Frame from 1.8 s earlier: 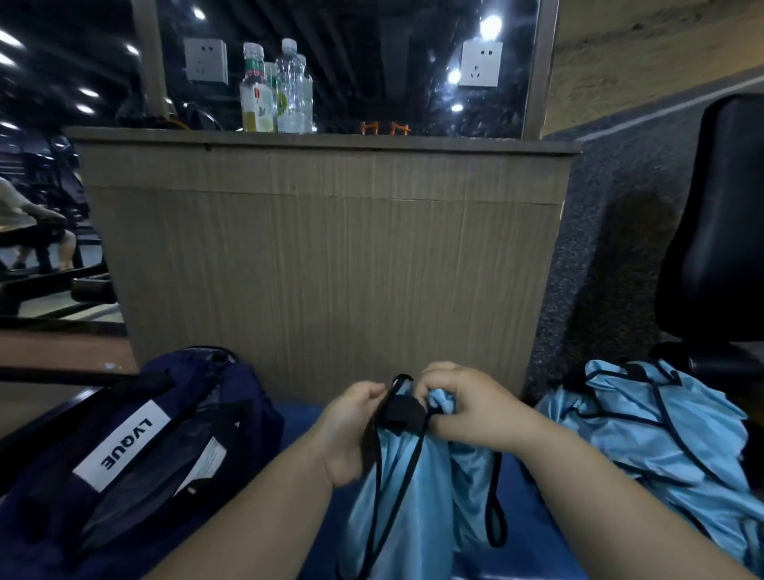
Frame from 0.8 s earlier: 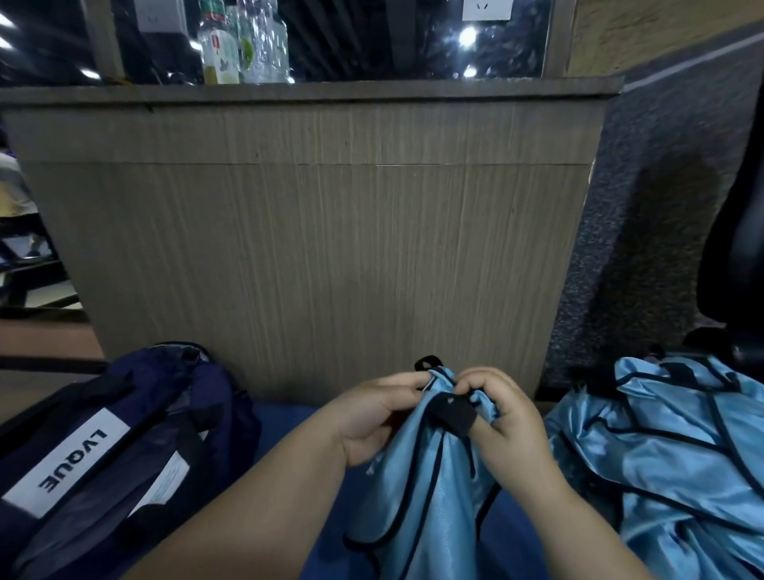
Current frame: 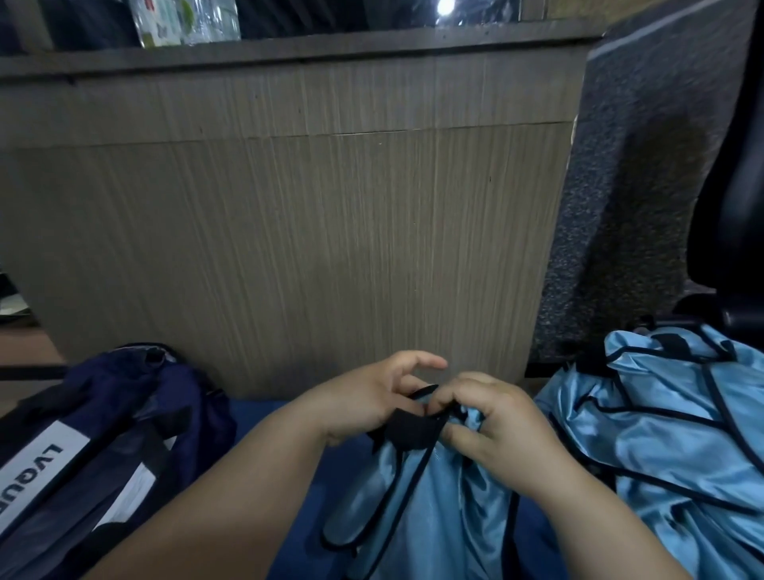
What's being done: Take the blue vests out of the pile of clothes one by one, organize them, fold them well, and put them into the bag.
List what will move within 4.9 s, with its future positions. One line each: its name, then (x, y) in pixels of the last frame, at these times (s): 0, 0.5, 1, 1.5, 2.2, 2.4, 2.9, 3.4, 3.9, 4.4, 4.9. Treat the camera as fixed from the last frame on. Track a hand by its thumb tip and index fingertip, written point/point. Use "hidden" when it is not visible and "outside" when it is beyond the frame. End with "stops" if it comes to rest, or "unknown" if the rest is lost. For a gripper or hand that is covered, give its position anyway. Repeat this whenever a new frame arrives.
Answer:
light blue vest with black trim: (430, 496) (427, 518) (447, 502) (446, 482) (453, 482) (445, 480) (452, 480) (483, 482) (498, 472) (473, 473) (477, 488)
left hand: (434, 412)/(450, 366) (469, 468)/(474, 350) (408, 446)/(424, 407) (411, 449)/(414, 433) (434, 414)/(432, 407) (427, 440)/(428, 407) (402, 440)/(416, 431) (449, 479)/(459, 467) (471, 475)/(453, 440) (407, 415)/(422, 420) (467, 454)/(451, 392)
right hand: (434, 430)/(421, 405) (433, 414)/(443, 404) (437, 413)/(464, 422) (486, 388)/(487, 388) (485, 397)/(480, 391) (491, 396)/(487, 395) (506, 399)/(497, 394) (510, 384)/(503, 374) (507, 384)/(507, 377) (513, 386)/(508, 383) (473, 401)/(481, 404)

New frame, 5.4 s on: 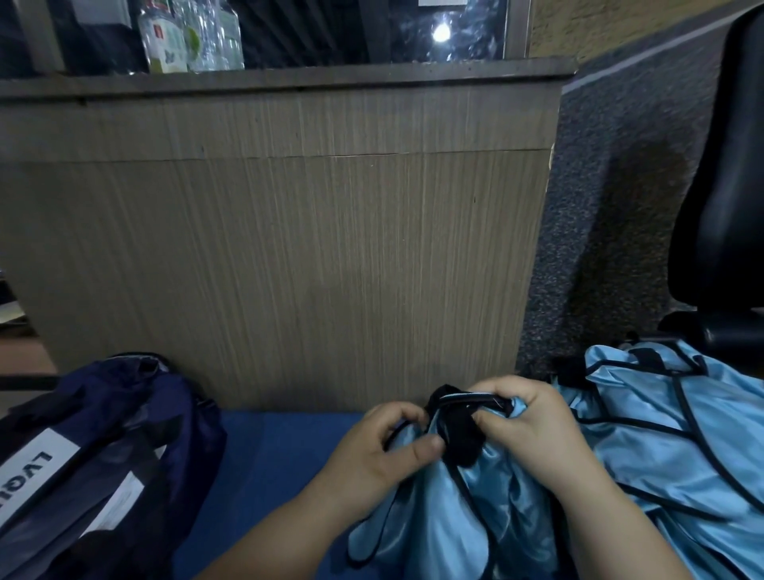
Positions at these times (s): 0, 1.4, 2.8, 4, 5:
light blue vest with black trim: (460, 493) (444, 489) (356, 497) (333, 511) (329, 517)
left hand: (451, 443)/(441, 427) (370, 468)/(372, 460) (260, 360)/(260, 374) (445, 572)/(433, 479) (419, 460)/(425, 472)
right hand: (458, 419)/(457, 412) (466, 412)/(473, 408) (468, 412)/(479, 417) (514, 417)/(513, 418) (483, 412)/(477, 407)

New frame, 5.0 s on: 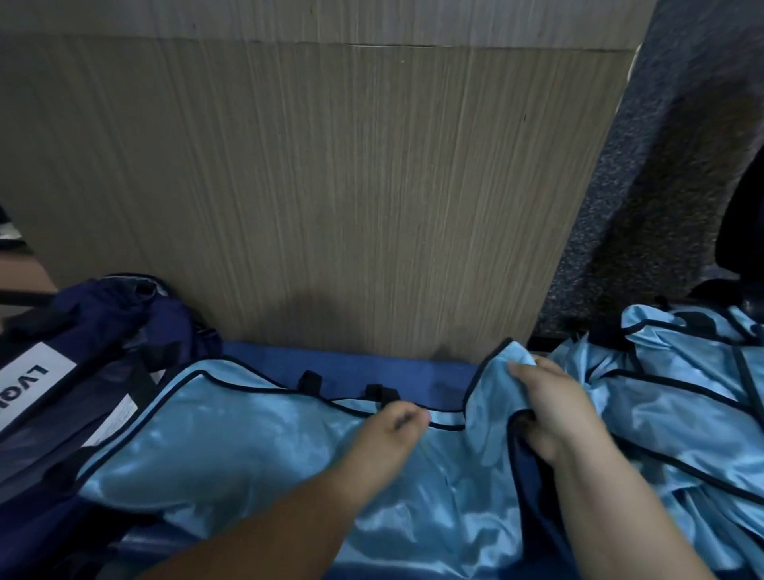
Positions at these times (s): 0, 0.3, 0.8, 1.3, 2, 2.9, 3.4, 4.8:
light blue vest with black trim: (328, 454) (302, 470) (298, 473) (300, 474) (289, 463) (280, 466) (429, 462) (381, 461)
left hand: (427, 407)/(431, 419) (383, 362)/(410, 397) (326, 416)/(315, 389) (321, 428)/(326, 379) (388, 483)/(380, 423) (375, 459)/(379, 418) (401, 448)/(408, 403) (352, 511)/(371, 425)
right hand: (502, 365)/(496, 359) (391, 393)/(393, 367) (412, 477)/(423, 463) (412, 566)/(401, 536) (412, 489)/(433, 442) (389, 507)/(403, 482) (496, 396)/(498, 412) (416, 430)/(422, 409)

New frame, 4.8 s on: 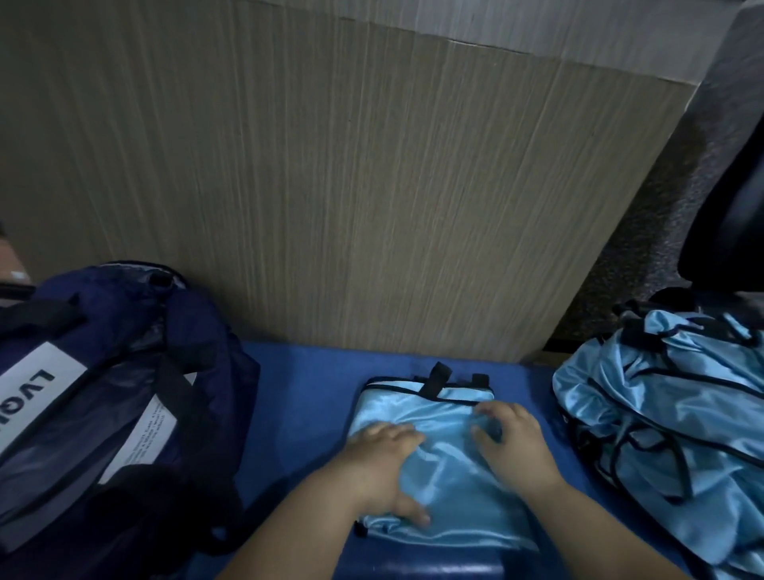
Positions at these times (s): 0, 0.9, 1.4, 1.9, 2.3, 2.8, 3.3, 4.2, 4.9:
light blue vest with black trim: (442, 460) (439, 450) (432, 457) (437, 460) (435, 460) (439, 443) (433, 455) (434, 439) (434, 452)
left hand: (429, 512)/(428, 425) (447, 561)/(481, 513) (408, 444)/(406, 406) (354, 499)/(400, 483) (388, 523)/(402, 473) (388, 436)/(384, 426) (375, 440)/(343, 451) (378, 450)/(384, 432) (391, 450)/(364, 411)
right hand: (470, 428)/(471, 408) (492, 373)/(481, 384) (463, 462)/(449, 426) (526, 503)/(498, 488) (504, 534)/(492, 498) (513, 445)/(503, 457) (502, 449)/(506, 457) (492, 488)/(477, 456) (480, 440)/(492, 434)

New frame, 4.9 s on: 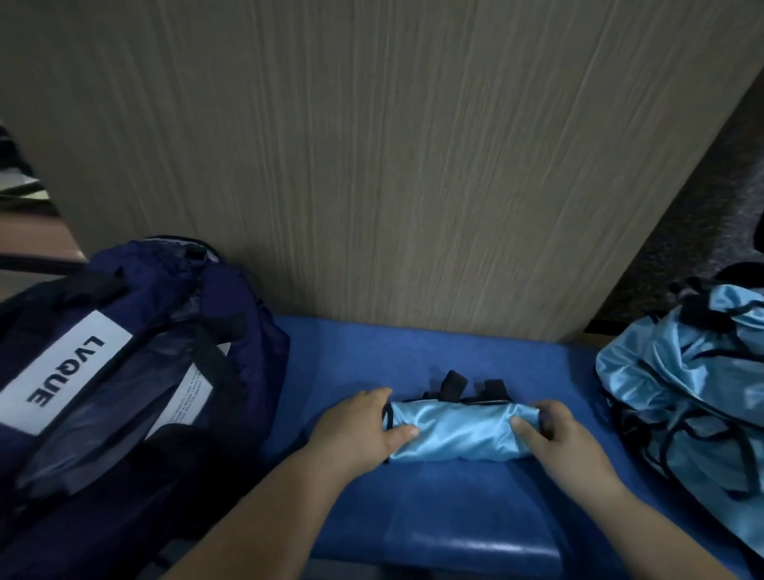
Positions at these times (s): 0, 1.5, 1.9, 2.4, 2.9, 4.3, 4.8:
light blue vest with black trim: (462, 428) (46, 358) (75, 347) (205, 412) stops
light blue vest with black trim: hidden hidden hidden hidden outside (555, 411) (507, 401)
left hand: (418, 424)/(392, 385) (138, 371)/(161, 341) (177, 358)/(181, 361) (422, 360)/(422, 365) (644, 412)/(613, 409) (449, 295)/(459, 293) (337, 250)/(338, 232)
right hand: (512, 418)/(526, 413) (181, 323)/(197, 309) (204, 348)/(178, 336) (451, 365)/(434, 347) (736, 419)/(724, 379) (581, 455)/(576, 411) (697, 362)/(675, 348)

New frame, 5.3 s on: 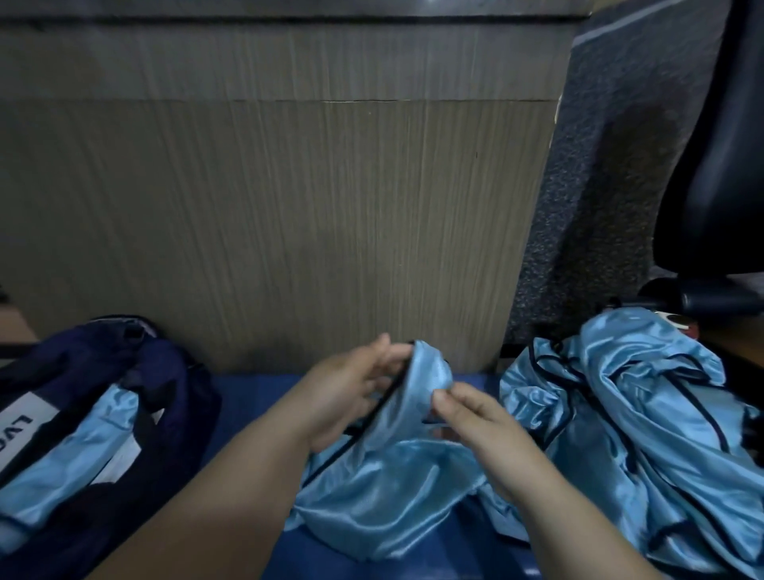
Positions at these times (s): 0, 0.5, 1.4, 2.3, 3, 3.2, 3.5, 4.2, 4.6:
light blue vest with black trim: (394, 472) (438, 445) (450, 460) (437, 488) (450, 485) (447, 484) (437, 462) (328, 306) (308, 203)
left hand: (388, 335)/(425, 353) (392, 415)/(404, 432) (313, 442)/(302, 430) (426, 425)/(429, 382) (428, 407)/(406, 405) (427, 402)/(400, 398) (406, 378)/(380, 367) outside outside
right hand: (421, 396)/(410, 397) (517, 345)/(501, 336) (609, 348)/(612, 327) (436, 416)/(432, 420) (441, 419)/(445, 394) (440, 409)/(442, 405) (435, 364)/(433, 342) outside outside

